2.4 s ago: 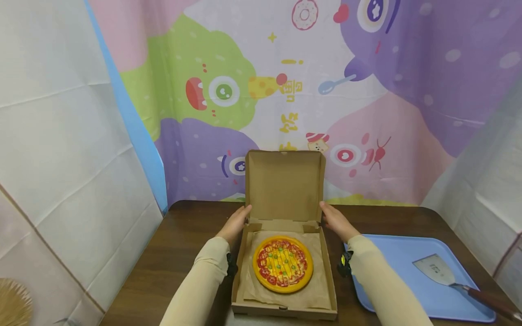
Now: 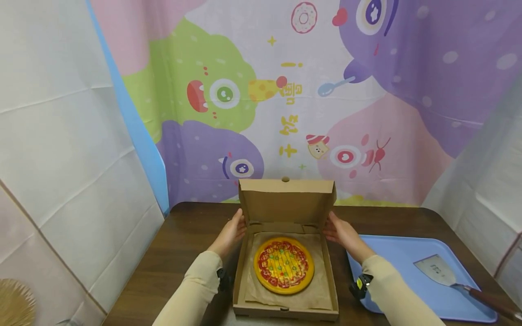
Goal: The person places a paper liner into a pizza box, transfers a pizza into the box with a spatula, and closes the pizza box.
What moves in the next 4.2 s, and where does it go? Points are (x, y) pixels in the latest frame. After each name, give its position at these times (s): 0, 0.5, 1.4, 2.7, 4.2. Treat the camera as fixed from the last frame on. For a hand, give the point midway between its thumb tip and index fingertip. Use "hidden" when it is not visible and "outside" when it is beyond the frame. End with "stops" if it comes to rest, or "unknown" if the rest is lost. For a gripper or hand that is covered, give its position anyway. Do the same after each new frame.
cardboard pizza box lid: (286, 201) (287, 208) (286, 230) (287, 238) (286, 253)
left hand: (242, 212) (240, 217) (240, 225) (237, 232) (244, 262)
right hand: (323, 213) (324, 220) (322, 226) (328, 230) (322, 267)

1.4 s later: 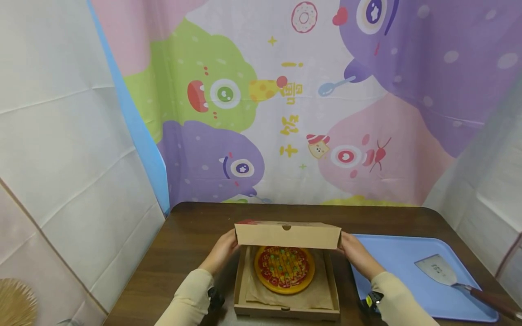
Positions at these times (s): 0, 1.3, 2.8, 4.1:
cardboard pizza box lid: (287, 230) (287, 238) (287, 253) (286, 259)
left hand: (240, 225) (237, 232) (244, 262) (246, 264)
right hand: (322, 225) (328, 230) (322, 266) (319, 268)

